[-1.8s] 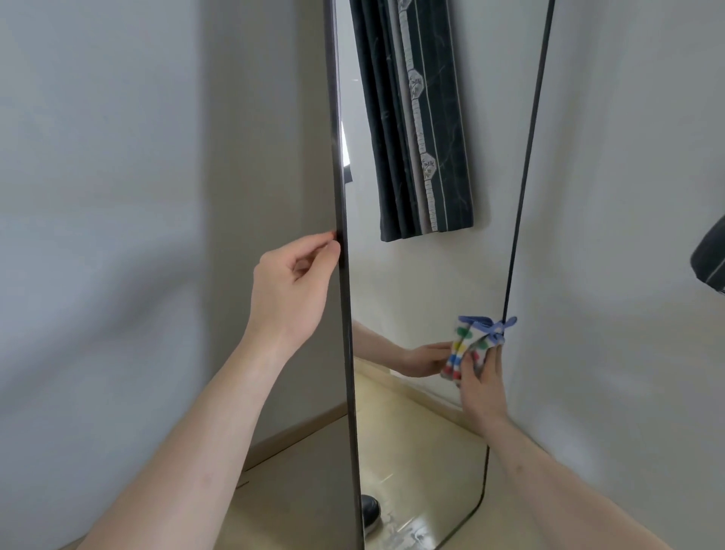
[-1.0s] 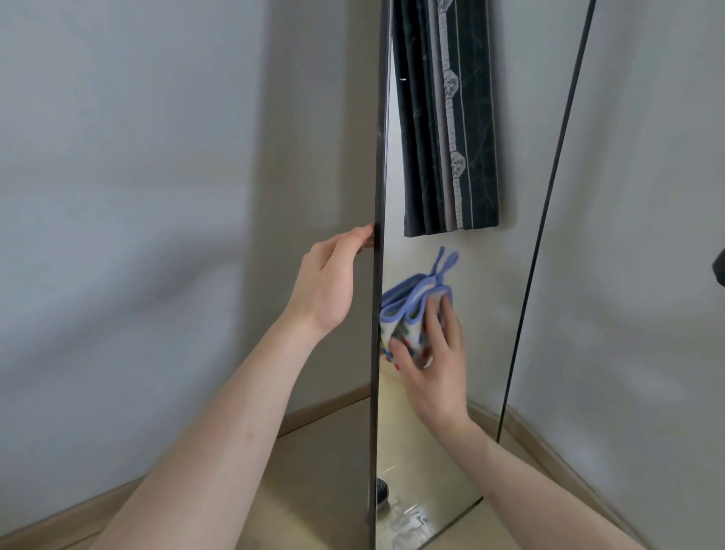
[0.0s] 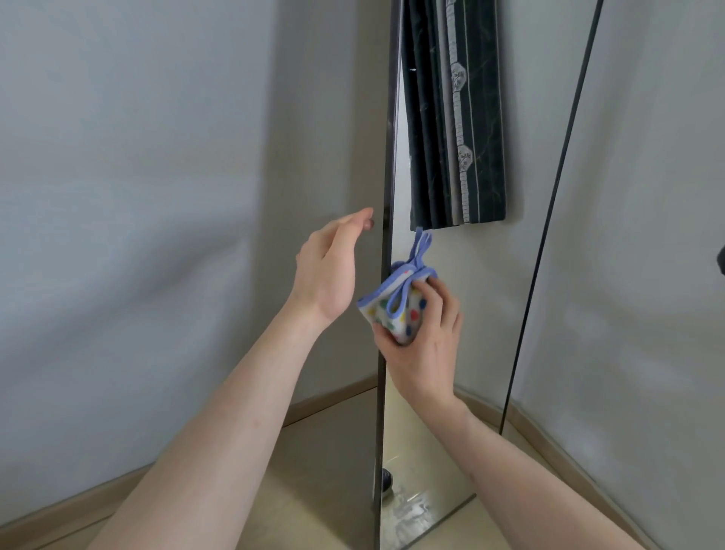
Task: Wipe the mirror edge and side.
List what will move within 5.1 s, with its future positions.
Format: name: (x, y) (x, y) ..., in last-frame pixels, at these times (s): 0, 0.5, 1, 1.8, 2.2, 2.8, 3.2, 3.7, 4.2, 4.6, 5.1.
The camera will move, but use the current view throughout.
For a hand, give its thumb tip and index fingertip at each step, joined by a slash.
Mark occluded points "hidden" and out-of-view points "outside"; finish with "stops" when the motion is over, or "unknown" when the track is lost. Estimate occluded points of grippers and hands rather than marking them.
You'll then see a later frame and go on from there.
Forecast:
white polka-dot cloth with blue trim: (398, 303) (389, 358) (456, 343) (472, 344) (405, 321) (388, 369) (391, 324) (392, 327) (387, 385) (441, 367) (502, 359)
left hand: (360, 214)/(382, 215) (372, 225)/(397, 222) (378, 223)/(398, 222) (386, 227)/(395, 241) (376, 229)/(412, 243) (374, 231)/(401, 241) (375, 232)/(402, 244) (377, 232)/(400, 243) (378, 235)/(406, 244) (371, 232)/(394, 237) (381, 239)/(394, 247)
right hand: (378, 325)/(416, 285) (374, 386)/(398, 343) (450, 359)/(479, 328) (454, 347)/(484, 333) (386, 339)/(426, 301) (370, 392)/(404, 352) (375, 347)/(413, 304) (379, 355)/(413, 308) (376, 419)/(403, 366) (437, 389)/(457, 351) (493, 373)/(508, 359)

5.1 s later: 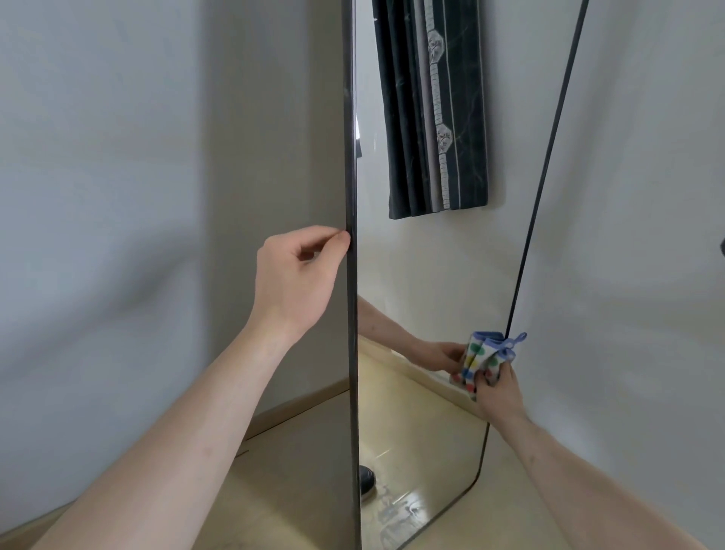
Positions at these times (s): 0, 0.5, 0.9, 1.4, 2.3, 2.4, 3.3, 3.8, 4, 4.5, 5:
white polka-dot cloth with blue trim: (488, 358) (453, 339) (378, 296) (358, 379) (357, 400) (356, 404) (365, 398) (472, 350) (486, 357) (442, 402) (375, 382)
left hand: (342, 236)/(358, 246) (336, 238)/(360, 235) (307, 228)/(339, 224) (298, 231)/(331, 227) (320, 242)/(345, 229) (322, 245)/(345, 226) (328, 250)/(342, 230) (338, 252)/(345, 232) (347, 254)/(348, 239) (349, 269)/(348, 252) (341, 278)/(343, 259)
right hand: (478, 374)/(495, 358) (438, 349)/(464, 331) (358, 313)/(404, 274) (339, 416)/(378, 365) (342, 434)/(373, 388) (341, 435)/(376, 388) (351, 426)/(385, 373) (461, 368)/(484, 346) (475, 375)/(490, 356) (434, 410)/(431, 418) (352, 400)/(397, 383)

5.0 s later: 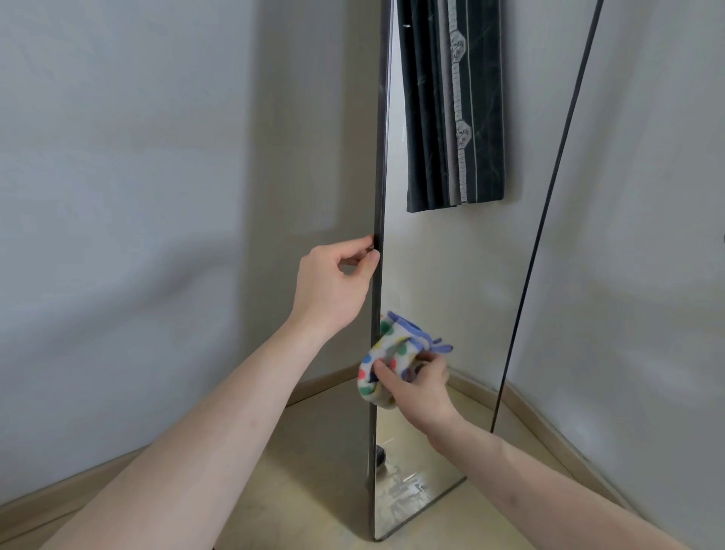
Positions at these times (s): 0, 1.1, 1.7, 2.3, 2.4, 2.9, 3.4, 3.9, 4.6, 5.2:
white polka-dot cloth with blue trim: (394, 353) (380, 365) (389, 350) (425, 390) (444, 383) (511, 305) (506, 347) (466, 369) (393, 309) (386, 358)
left hand: (370, 253)/(371, 237) (365, 257)/(370, 239) (366, 292)/(364, 256) (373, 276)/(375, 253) (372, 269)/(374, 254) (372, 262)/(379, 257) (374, 263)/(382, 265) (375, 266)/(381, 261) (346, 259)/(362, 251) (339, 263)/(355, 253)
right hand: (374, 367)/(414, 356) (364, 384)/(401, 355) (366, 367)/(408, 341) (411, 411)/(443, 383) (430, 397)/(459, 376) (499, 319)/(508, 297) (491, 357)/(490, 356) (449, 385)/(446, 386) (372, 322)/(415, 303) (362, 376)/(405, 356)

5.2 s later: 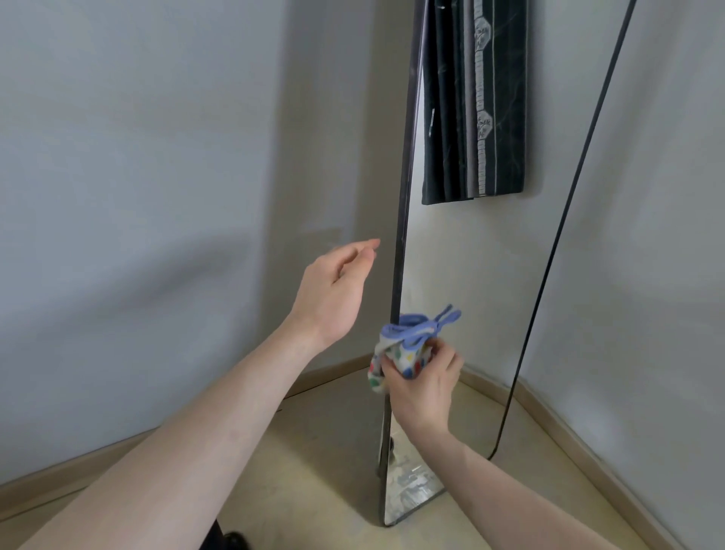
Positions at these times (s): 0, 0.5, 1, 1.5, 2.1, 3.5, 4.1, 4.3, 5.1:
white polka-dot cloth with blue trim: (404, 346) (404, 379) (402, 358) (403, 366) (397, 437) (408, 375) (395, 460) (399, 484) (406, 374)
left hand: (364, 248)/(380, 238) (371, 251)/(392, 245) (377, 256)/(394, 245) (372, 252)/(389, 242) (375, 258)/(390, 246) (396, 269)/(396, 245) (394, 283)/(396, 271) (392, 285)/(399, 280) (390, 281)/(399, 278)
right hand: (380, 363)/(423, 344) (379, 396)/(422, 365) (378, 374)/(422, 344) (377, 380)/(421, 367) (372, 454)/(412, 430) (385, 385)/(426, 370) (370, 471)/(405, 465) (375, 495)/(411, 485) (384, 376)/(419, 365)

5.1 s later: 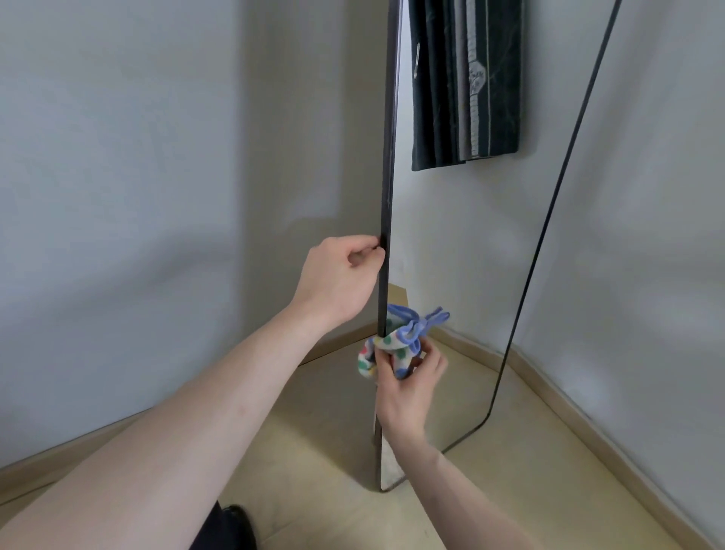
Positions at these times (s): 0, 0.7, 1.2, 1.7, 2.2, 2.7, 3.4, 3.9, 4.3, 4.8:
white polka-dot cloth with blue trim: (397, 345) (507, 280) (508, 301) (422, 313) (495, 296) (427, 330) (510, 308) (443, 353) (396, 318) (386, 379)
left hand: (376, 247)/(385, 244) (381, 244)/(384, 237) (375, 241)/(383, 244) (382, 244)/(385, 237) (380, 244)/(388, 238) (384, 245)/(388, 236) (384, 246)/(394, 246) (386, 251)/(397, 246) (379, 235)/(366, 271) (382, 237)/(396, 234)
right hand: (374, 348)/(410, 335) (496, 288)/(513, 279) (502, 306)/(504, 313) (405, 319)/(432, 319) (479, 297)/(495, 300) (406, 331)/(419, 342) (495, 326)/(507, 319) (429, 364)/(428, 362) (381, 323)/(411, 320) (366, 385)/(409, 375)

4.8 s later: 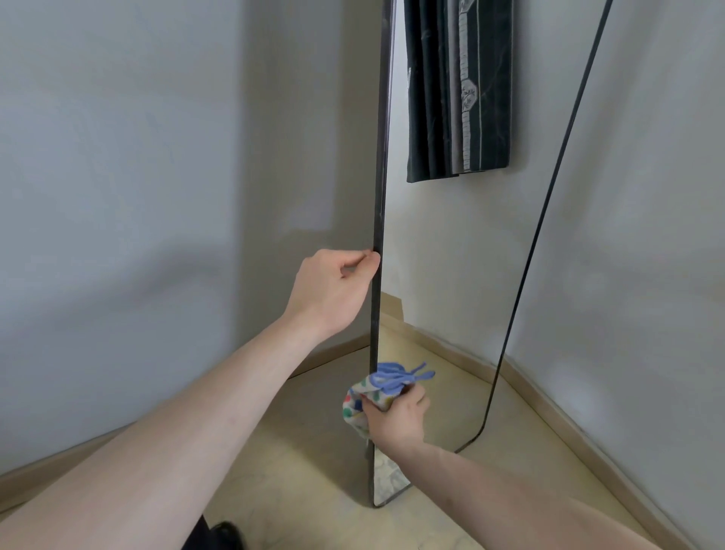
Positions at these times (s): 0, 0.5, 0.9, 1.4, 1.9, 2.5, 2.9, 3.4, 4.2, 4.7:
white polka-dot cloth with blue trim: (379, 392) (385, 340) (379, 402) (380, 416) (382, 401) (456, 406) (478, 384) (397, 452) (377, 408) (389, 452)
left hand: (376, 251)/(390, 248) (380, 254)/(394, 251) (378, 254)/(391, 263) (374, 258)/(387, 267) (376, 256)/(382, 276) (371, 249)/(370, 274) (372, 242)/(362, 270) (379, 261)/(383, 277) (377, 260)/(389, 265) (379, 260)/(387, 261)
right hand: (359, 398)/(403, 388) (367, 345)/(406, 341) (365, 414)/(394, 398) (362, 423)/(395, 417) (365, 416)/(395, 402) (444, 424)/(443, 419) (454, 396)/(462, 398) (386, 477)/(377, 461) (360, 402)/(377, 414) (368, 477)/(409, 447)

